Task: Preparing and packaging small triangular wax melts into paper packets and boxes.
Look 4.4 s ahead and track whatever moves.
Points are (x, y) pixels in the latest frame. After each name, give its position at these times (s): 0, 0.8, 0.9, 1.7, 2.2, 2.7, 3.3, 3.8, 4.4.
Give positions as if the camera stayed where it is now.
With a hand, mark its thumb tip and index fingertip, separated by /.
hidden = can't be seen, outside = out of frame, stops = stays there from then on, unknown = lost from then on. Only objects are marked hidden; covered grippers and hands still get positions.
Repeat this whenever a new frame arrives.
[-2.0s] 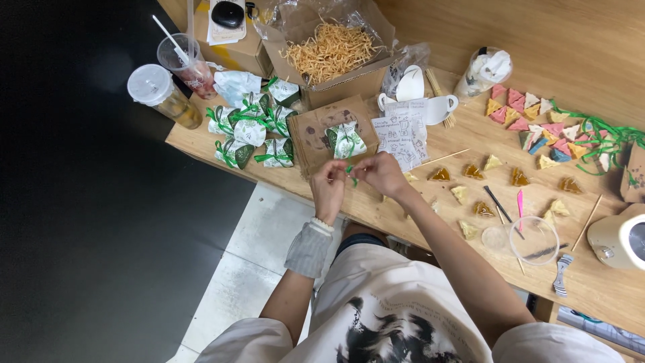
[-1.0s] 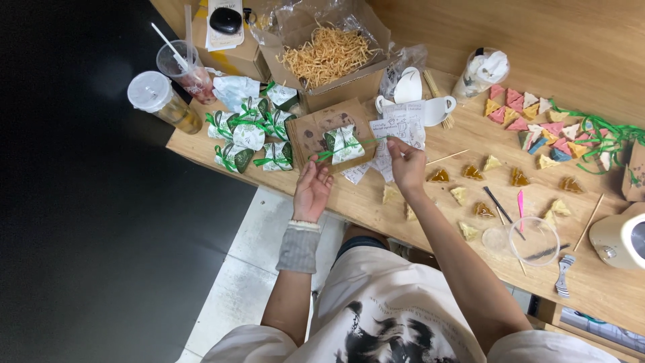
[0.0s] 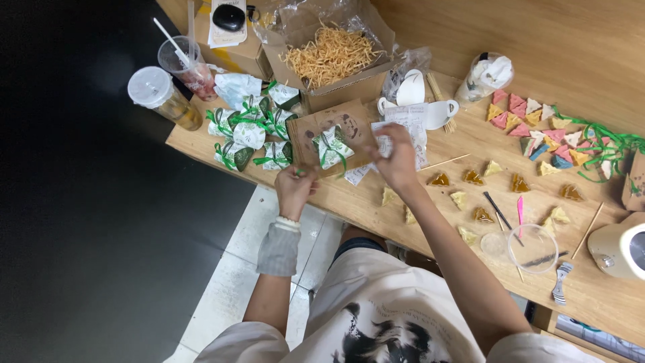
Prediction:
left hand: (315, 166)/(310, 173) (307, 156)/(298, 145) (318, 155)/(310, 145) (329, 156)/(331, 150) (335, 158)/(337, 154) (336, 157)/(330, 159) (336, 147)/(333, 150) (330, 146)/(328, 149) (333, 159)/(330, 156)
right hand: (370, 147)/(381, 137) (333, 155)/(338, 152) (334, 155)/(338, 152) (347, 153)/(344, 151) (336, 153)/(331, 148) (339, 157)/(336, 151) (341, 147)/(340, 149) (342, 157)/(341, 155) (338, 155)/(333, 148)

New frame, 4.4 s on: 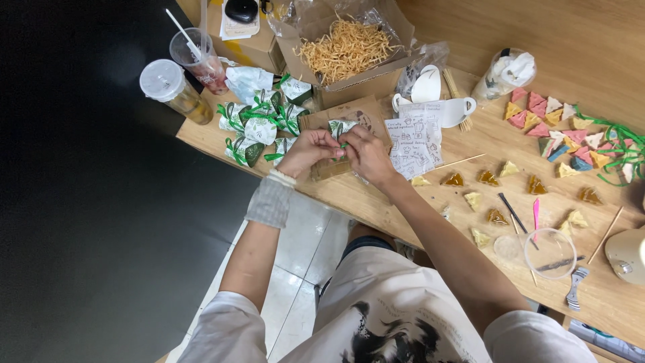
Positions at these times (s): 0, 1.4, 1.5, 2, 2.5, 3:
left hand: (341, 152)/(338, 148) (341, 151)/(336, 152) (341, 151)/(336, 152) (330, 147)/(326, 148) (315, 149)/(311, 148) (321, 162)/(317, 160)
right hand: (347, 147)/(342, 140) (350, 146)/(350, 147) (353, 145)/(354, 147) (358, 139)/(358, 136) (374, 141)/(372, 137) (365, 156)/(364, 133)

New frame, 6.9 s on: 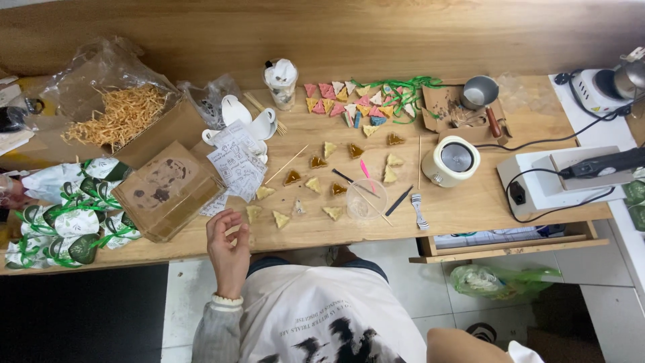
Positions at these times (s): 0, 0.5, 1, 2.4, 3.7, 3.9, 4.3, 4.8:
left hand: (244, 225)/(240, 217) (249, 229)/(244, 220) (246, 228)/(243, 224) (285, 198)/(294, 206) (286, 208)/(296, 216) (284, 210)/(293, 218) (285, 211)/(292, 218) (341, 203)/(308, 178)

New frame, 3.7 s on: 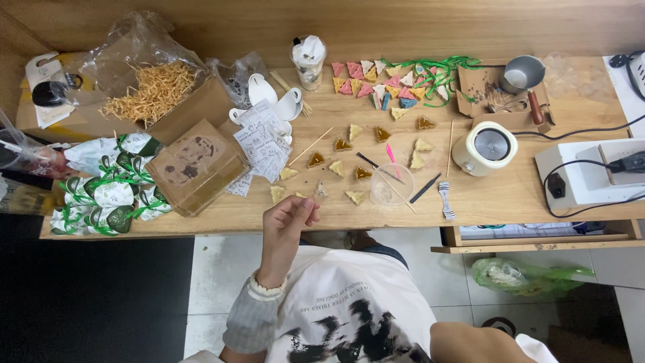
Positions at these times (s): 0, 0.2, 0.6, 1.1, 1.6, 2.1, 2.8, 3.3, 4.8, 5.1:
left hand: (309, 202)/(318, 210) (307, 203)/(315, 212) (308, 204)/(314, 212) (364, 205)/(333, 177) (359, 209)/(324, 185) (361, 210)/(326, 187) (349, 199)/(343, 188) (342, 192)/(353, 179) (251, 195)/(265, 211) (259, 204)/(272, 217)
right hand: outside (606, 206)/(560, 296) (552, 184)/(494, 256) (529, 297)/(423, 287) (518, 306)/(418, 287) (505, 309)/(409, 286) (531, 237)/(439, 266) (469, 165)/(452, 216) (383, 207)/(415, 158) (391, 215)/(413, 171)

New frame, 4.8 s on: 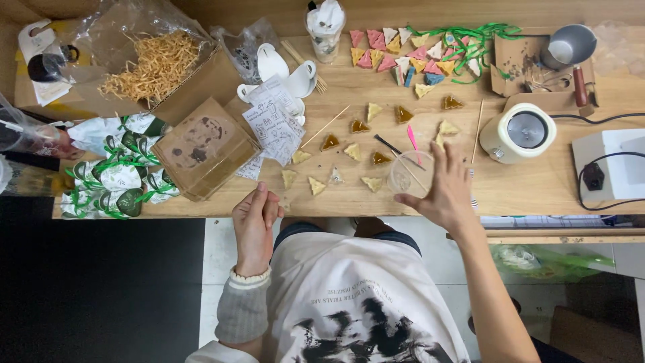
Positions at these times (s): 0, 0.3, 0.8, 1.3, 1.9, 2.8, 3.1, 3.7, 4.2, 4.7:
empty clear plastic cup: (411, 175) (421, 176) (436, 192) (393, 100) (362, 71) (362, 71) (362, 71) (362, 71) (367, 75) (347, 96)
wooden skewer: (326, 127) (326, 127) (326, 127) (326, 127) (326, 127) (338, 126) (383, 122) (465, 114) (469, 124) (494, 154)
pale yellow triangular wax melt in a clear mold: (447, 128) (447, 128) (447, 128) (447, 128) (447, 128) (447, 128) (447, 128) (448, 129) (448, 129) (464, 145)
left hand: (259, 186)/(274, 204) (268, 196)/(282, 209) (299, 198)/(299, 202) (297, 197)/(304, 201) (309, 200)/(312, 205) (311, 201)/(315, 206) (321, 194)/(323, 198) (350, 192)/(353, 195) (388, 105)/(354, 52) (356, 124)/(314, 67)
right hand: (400, 196)/(440, 143) (408, 201)/(435, 154) (420, 214)/(456, 171) (380, 129)/(415, 68) (327, 113)/(328, 101) (344, 143)/(341, 138) (434, 146)/(447, 152) (439, 126)/(455, 122) (438, 134)/(462, 140) (455, 157)/(461, 152)

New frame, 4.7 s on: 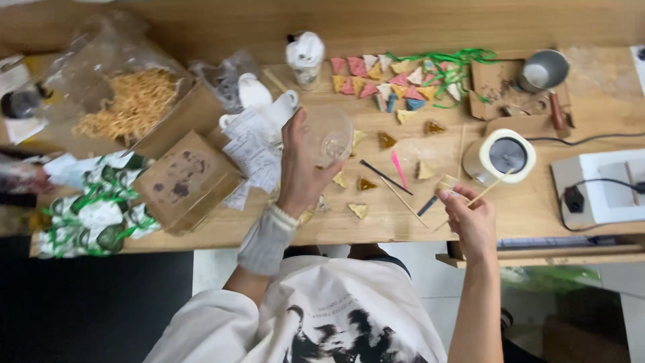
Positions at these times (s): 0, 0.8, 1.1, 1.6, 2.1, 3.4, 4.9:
empty clear plastic cup: (326, 136) (94, 202) (66, 216) stops
wooden skewer: (474, 200) outside outside outside outside outside outside
pale yellow triangular wax melt in a clear mold: (446, 185) (141, 183) (96, 176) (113, 186) (104, 173) (101, 177) (92, 173)
left hand: (337, 162)/(292, 109) (164, 200)/(79, 181) (78, 185)/(100, 165) (99, 181)/(117, 157) (89, 166)/(112, 153) (79, 168)/(108, 153) (76, 167)/(97, 147)
right hand: (439, 194)/(446, 187) (162, 199)/(160, 161) (126, 192)/(116, 150) (158, 112)/(143, 148) (131, 165)/(130, 164) (114, 159)/(126, 164) (113, 158)/(122, 163)

